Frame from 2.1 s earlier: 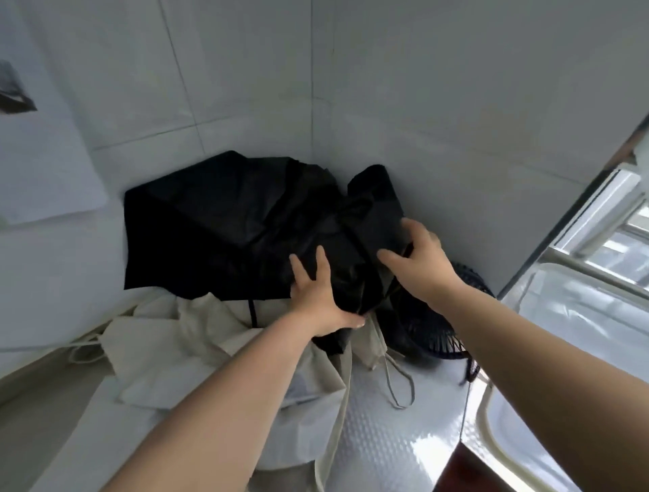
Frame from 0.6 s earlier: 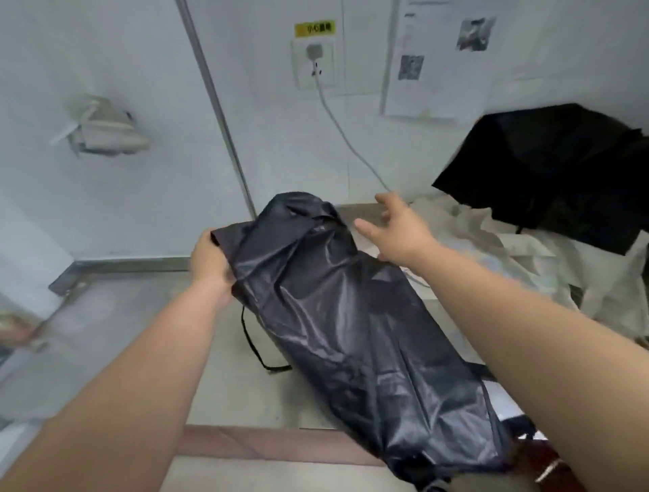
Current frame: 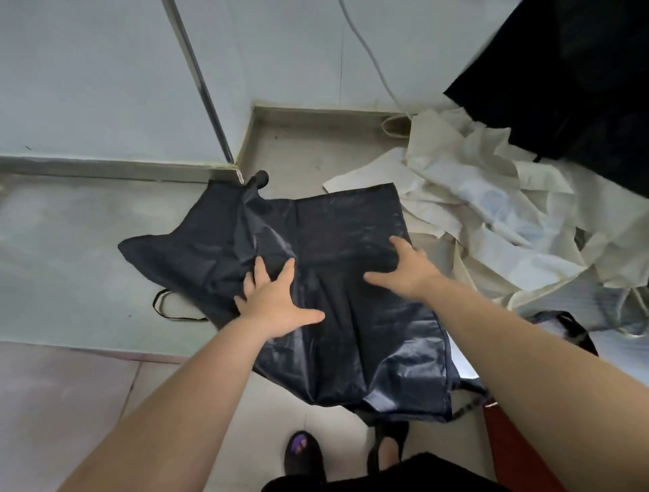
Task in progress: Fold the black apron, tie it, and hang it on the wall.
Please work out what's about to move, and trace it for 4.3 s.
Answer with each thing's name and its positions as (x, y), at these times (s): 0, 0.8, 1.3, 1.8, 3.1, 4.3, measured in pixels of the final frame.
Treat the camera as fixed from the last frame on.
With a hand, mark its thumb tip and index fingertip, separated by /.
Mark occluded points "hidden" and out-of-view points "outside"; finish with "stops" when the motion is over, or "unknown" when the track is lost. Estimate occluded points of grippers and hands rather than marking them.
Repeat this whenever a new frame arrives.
black apron: (330, 289) (305, 200) (289, 216) (299, 216) outside outside
right hand: (363, 273)/(392, 233) (387, 175)/(392, 157) (398, 264)/(414, 242) (430, 247)/(441, 262) outside outside

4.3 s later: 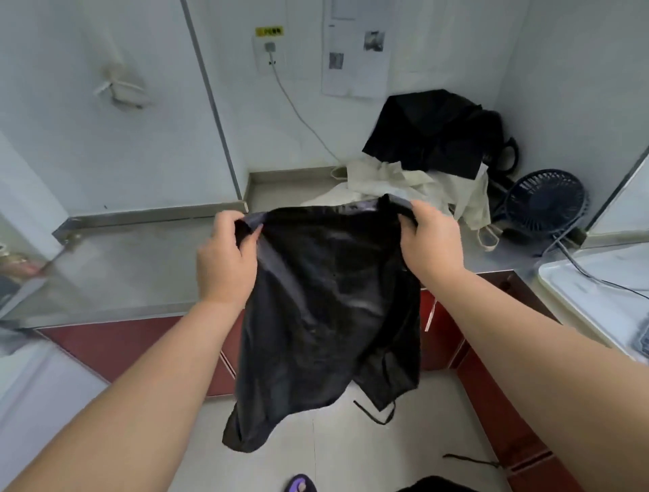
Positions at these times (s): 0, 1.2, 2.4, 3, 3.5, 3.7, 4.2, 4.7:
black apron: (324, 304) (303, 267) (304, 210) (315, 237) (307, 232) (301, 231) (293, 225) (289, 230)
left hand: (255, 225)/(240, 220) (240, 190)/(247, 177) (288, 170)/(265, 149) (295, 247)/(276, 234) (268, 249)/(254, 250) (253, 247)/(252, 245) (223, 220)/(215, 228) (206, 232)/(203, 238)
right hand: (404, 214)/(403, 220) (373, 171)/(360, 159) (321, 160)/(323, 155) (344, 231)/(347, 224) (312, 243)/(315, 231) (310, 239)/(314, 228) (254, 245)/(256, 231) (269, 250)/(280, 228)

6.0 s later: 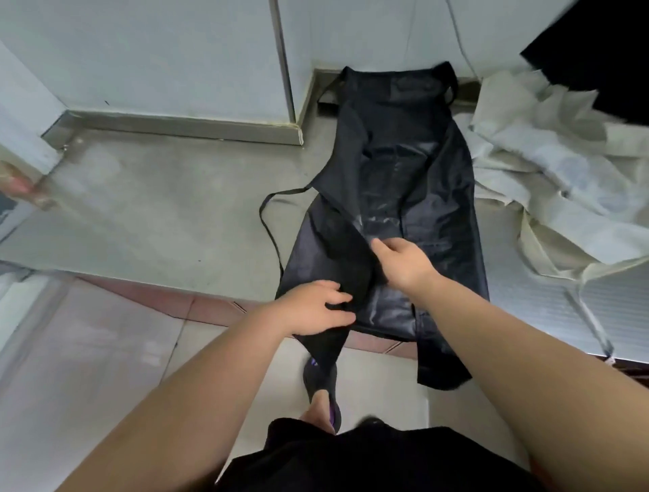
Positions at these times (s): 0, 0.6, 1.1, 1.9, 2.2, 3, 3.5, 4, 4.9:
black apron: (390, 223) (382, 208) (366, 189) (366, 197) (363, 202) (378, 183) (378, 190) (387, 198) (395, 194)
left hand: (350, 307)/(349, 289) (293, 192)/(303, 197) (274, 128)/(280, 114) (357, 149)/(361, 131) (307, 148)/(312, 147) (343, 90)/(341, 97) (357, 161)/(357, 143) (358, 161)/(361, 143) (407, 157)/(417, 142)
right hand: (372, 236)/(373, 245) (346, 186)/(350, 168) (320, 176)/(329, 147) (343, 180)/(375, 154) (364, 173)/(378, 164) (377, 161)/(385, 166) (369, 144)/(383, 141) (516, 132)/(500, 141) (416, 190)/(431, 178)

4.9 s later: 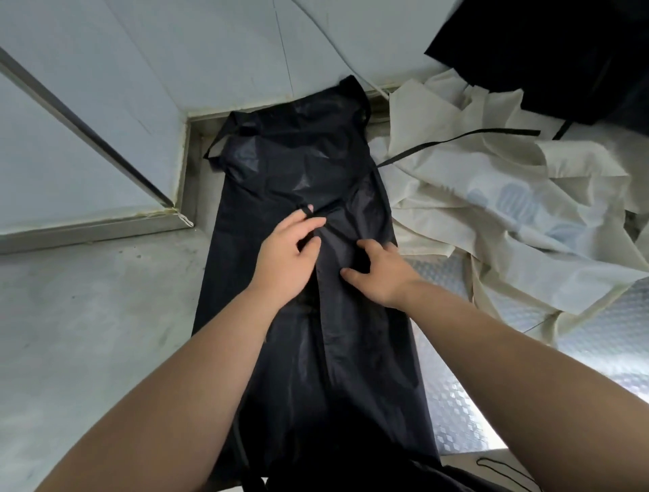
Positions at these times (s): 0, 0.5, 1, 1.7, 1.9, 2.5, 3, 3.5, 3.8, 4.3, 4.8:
black apron: (314, 279) (295, 281) (294, 280) (294, 303) (288, 310) (279, 318) (270, 319) (279, 310) (285, 292) (280, 302) (281, 315)
left hand: (315, 234)/(324, 209) (193, 213)/(179, 180) (273, 366)/(261, 354) (250, 378)/(254, 344) (249, 409)/(242, 358) (257, 427)/(244, 367) (263, 418)/(245, 361) (270, 424)/(254, 367) (275, 379)/(257, 327) (300, 414)/(300, 374) (301, 421)/(301, 379)
right hand: (338, 268)/(357, 236) (291, 305)/(325, 248) (313, 315)/(325, 325) (301, 369)/(324, 358) (303, 393)/(329, 394) (324, 441)/(341, 404) (278, 410)/(286, 421) (296, 419)/(318, 365) (304, 372)/(319, 322) (362, 393)/(401, 358) (387, 428)/(391, 455)

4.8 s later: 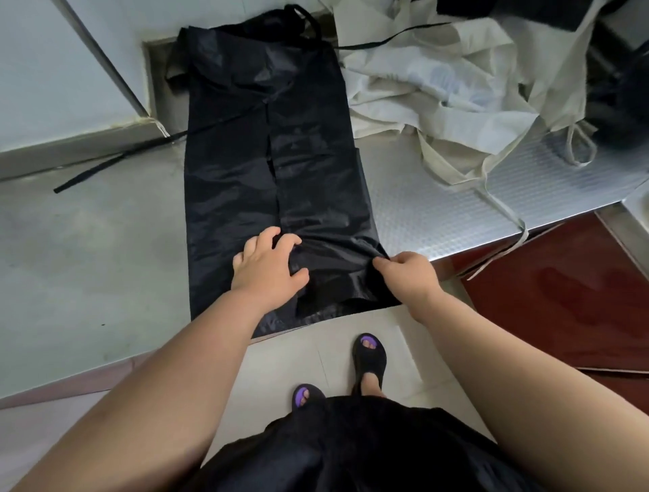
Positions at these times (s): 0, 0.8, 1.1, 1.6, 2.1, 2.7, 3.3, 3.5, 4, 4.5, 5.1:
black apron: (276, 178) (284, 168) (286, 172) (284, 183) (284, 165) (285, 164) (283, 166) (282, 163) (283, 167) (280, 176) (271, 166)
left hand: (306, 267)/(299, 239) (363, 205)/(369, 209) (350, 201)/(353, 180) (286, 200)/(282, 185) (270, 152)/(261, 145) (251, 125)/(248, 120) (245, 120)/(240, 101) (257, 127)/(248, 101) (247, 178)/(250, 182) (255, 240)/(241, 208) (249, 216)/(242, 198)
right hand: (376, 255)/(382, 273) (382, 262)/(391, 264) (389, 245)/(405, 251) (334, 200)/(344, 174) (314, 135)/(318, 130) (301, 92)/(295, 91) (361, 112)/(379, 98) (349, 108)/(353, 84) (298, 155)/(303, 144) (307, 233)/(313, 204) (290, 205)/(303, 195)

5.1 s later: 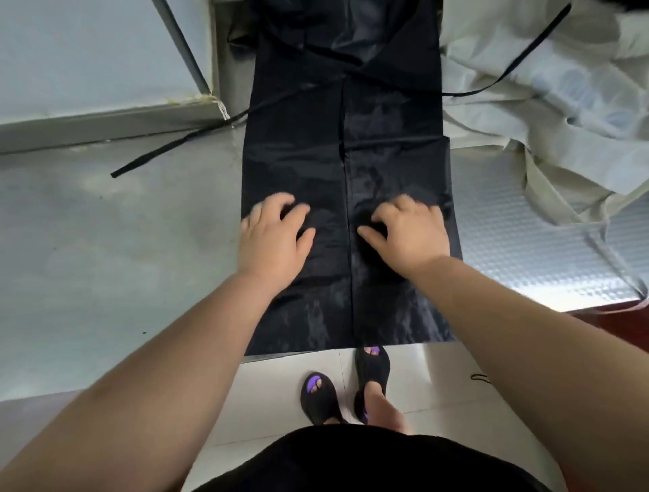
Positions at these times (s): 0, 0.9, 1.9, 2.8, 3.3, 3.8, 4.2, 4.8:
black apron: (345, 172) (350, 175) (350, 157) (351, 139) (343, 143) (342, 147) (343, 136) (335, 141)
left hand: (311, 229)/(304, 205) (296, 316)/(317, 300) (267, 266)/(257, 270) (277, 263)/(291, 256) (262, 254)/(250, 258) (256, 278)/(277, 262) (271, 265)/(282, 241) (250, 251)/(239, 259)
right hand: (360, 223)/(374, 210) (394, 318)/(390, 312) (436, 276)/(439, 257) (413, 285)/(409, 258) (432, 252)/(435, 243) (392, 270)/(391, 242) (402, 249)/(406, 245) (430, 239)/(436, 229)

